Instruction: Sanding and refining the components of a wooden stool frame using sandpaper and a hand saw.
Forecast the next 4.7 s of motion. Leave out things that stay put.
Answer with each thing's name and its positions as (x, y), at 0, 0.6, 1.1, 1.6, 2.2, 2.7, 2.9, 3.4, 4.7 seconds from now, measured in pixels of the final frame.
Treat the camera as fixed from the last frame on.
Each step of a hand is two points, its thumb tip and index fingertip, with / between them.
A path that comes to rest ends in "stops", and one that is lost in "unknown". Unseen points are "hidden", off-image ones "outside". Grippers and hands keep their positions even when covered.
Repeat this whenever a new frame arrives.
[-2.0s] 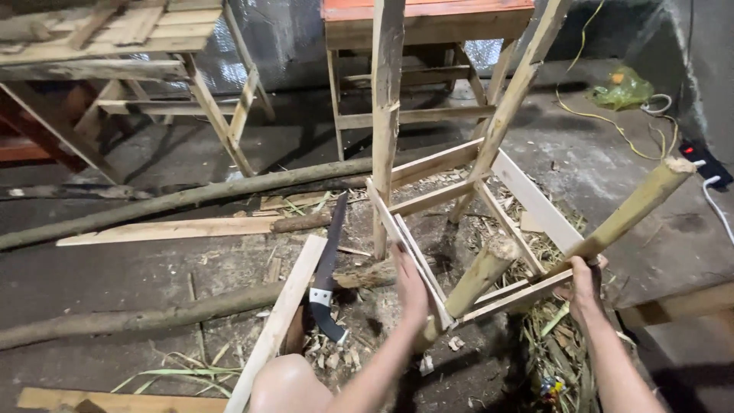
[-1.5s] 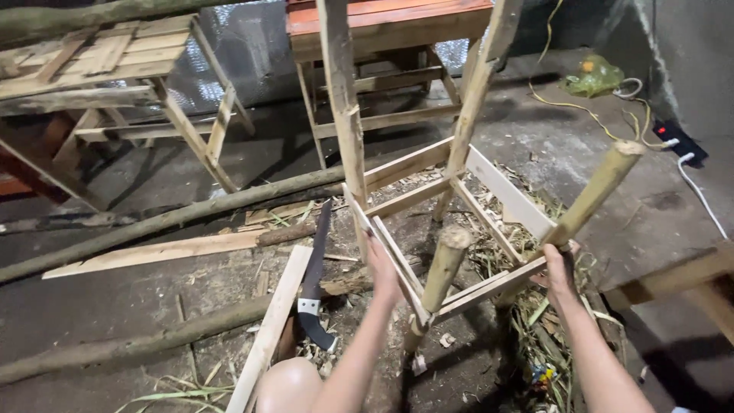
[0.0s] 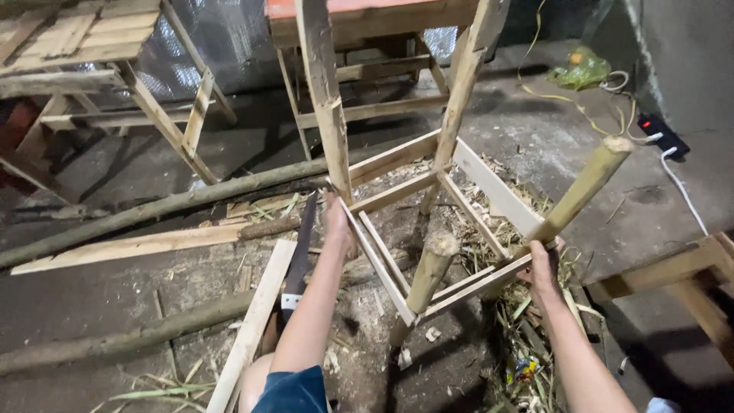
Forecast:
dark red sandpaper piece: (333, 193) (388, 302) (343, 220) (329, 209) (381, 294) (348, 232) (374, 282) (382, 299) (363, 271)
left hand: (342, 197)/(341, 199) (397, 311)/(378, 290) (344, 224)/(339, 214) (334, 213)/(330, 203) (381, 295)/(367, 272) (354, 238)/(343, 223) (384, 289)/(361, 268) (386, 306)/(370, 283) (371, 277)/(354, 256)

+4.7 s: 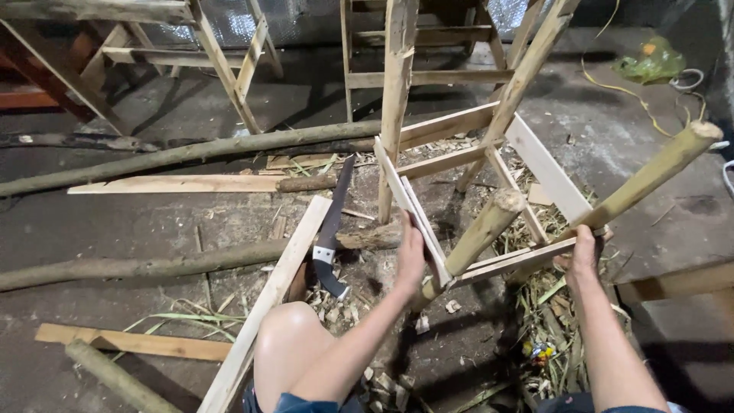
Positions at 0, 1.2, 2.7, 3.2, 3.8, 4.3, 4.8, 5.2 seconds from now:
dark red sandpaper piece: (412, 220) (425, 248) (432, 252) (433, 254) (424, 241) (419, 232) (428, 245) (441, 276)
left hand: (420, 226)/(404, 205) (437, 254)/(427, 240) (444, 258)/(439, 252) (443, 258)/(431, 243) (438, 246)/(427, 236) (431, 239)/(432, 232) (438, 249)/(430, 238) (451, 273)/(445, 263)

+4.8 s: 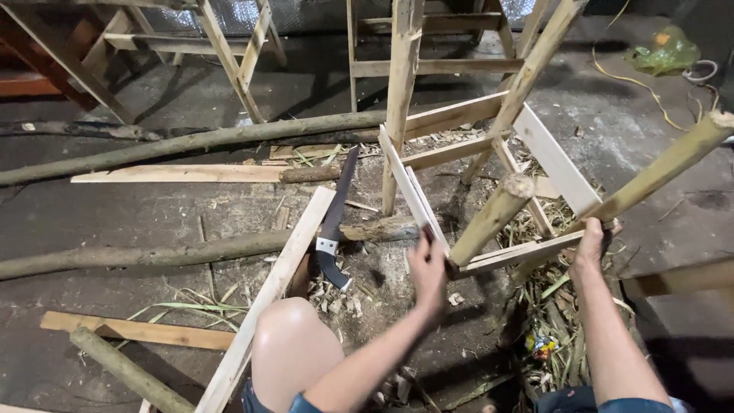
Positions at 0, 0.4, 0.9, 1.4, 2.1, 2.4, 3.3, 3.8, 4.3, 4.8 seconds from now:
dark red sandpaper piece: (429, 236) (442, 267) (437, 257) (409, 207) (408, 203) (422, 234) (405, 163) (428, 232) (432, 235) (407, 176)
left hand: (440, 240)/(432, 229) (452, 264)/(447, 254) (449, 258)/(442, 248) (421, 213)/(414, 201) (425, 211)/(411, 191) (427, 252)/(436, 229) (404, 175)/(406, 165) (423, 251)/(433, 233) (427, 249)/(435, 231) (404, 190)/(410, 172)

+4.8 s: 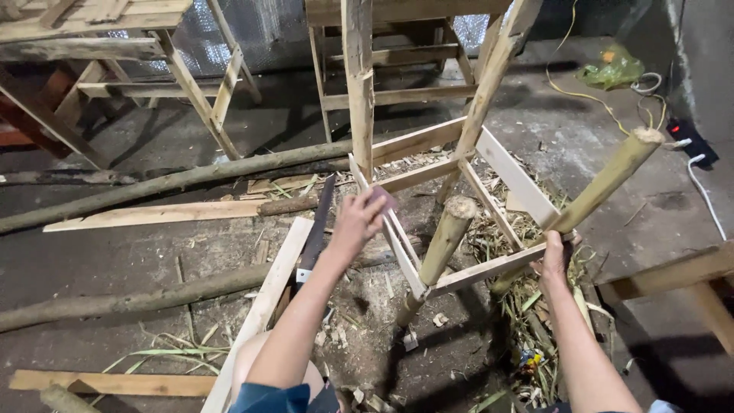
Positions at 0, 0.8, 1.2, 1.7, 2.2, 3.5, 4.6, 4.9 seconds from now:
dark red sandpaper piece: (383, 201) (372, 187) (391, 247) (363, 182) (362, 169) (403, 273) (400, 260) (403, 271)
left hand: (381, 214)/(386, 197) (371, 205)/(374, 186) (402, 257)/(393, 243) (373, 185)/(362, 179) (369, 173)/(362, 169) (417, 281)/(405, 267) (416, 255)/(393, 242) (424, 279)/(411, 261)
right hand: (542, 231)/(557, 232) (539, 231)/(553, 233) (546, 228)/(563, 230) (546, 228)/(563, 229) (555, 225)/(571, 227) (545, 232)/(561, 231) stops

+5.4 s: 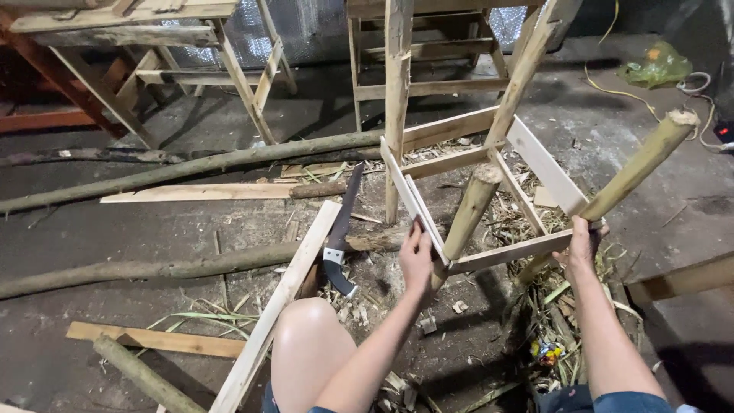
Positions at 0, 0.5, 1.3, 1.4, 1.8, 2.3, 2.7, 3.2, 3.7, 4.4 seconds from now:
dark red sandpaper piece: (417, 226) (441, 260) (444, 267) (444, 266) (431, 241) (433, 245) (439, 260) (438, 257) (432, 245) (386, 146)
left hand: (430, 236)/(423, 225) (455, 268)/(444, 250) (472, 280)/(446, 250) (465, 280)/(446, 252) (442, 252)/(431, 232) (440, 254)/(434, 234) (450, 274)/(444, 245) (444, 273)/(439, 242) (436, 254)/(429, 233) (391, 153)/(392, 152)
right hand: (571, 217)/(588, 220) (575, 220)/(588, 222) (577, 218)/(583, 223) (578, 220)/(578, 223) (576, 217)/(573, 221) (573, 219)/(583, 222) stops

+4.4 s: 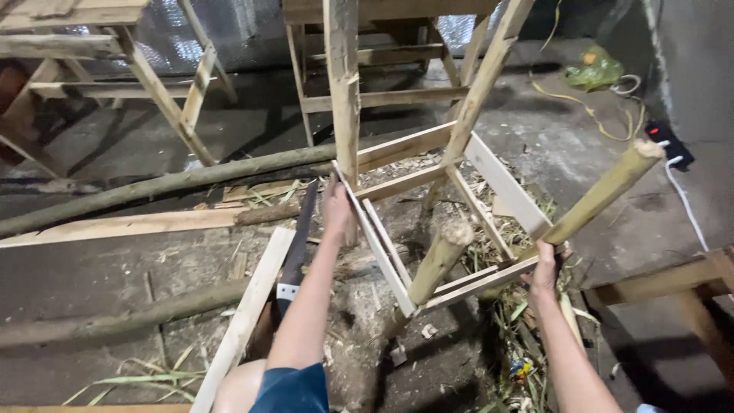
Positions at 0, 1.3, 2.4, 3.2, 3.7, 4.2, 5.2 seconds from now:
dark red sandpaper piece: (337, 177) (365, 238) (392, 291) (397, 301) (375, 267) (409, 365) (519, 292)
left hand: (344, 185)/(344, 181) (378, 248)/(370, 227) (406, 315)/(396, 283) (401, 314)/(396, 282) (382, 278)/(379, 270) (386, 368)/(405, 349) (452, 300)/(434, 263)
right hand: (536, 237)/(543, 241) (533, 241)/(548, 243) (535, 246)/(541, 246) (538, 248)/(547, 245) (534, 241)/(543, 242) (497, 306)/(503, 303) (509, 284)/(526, 283)

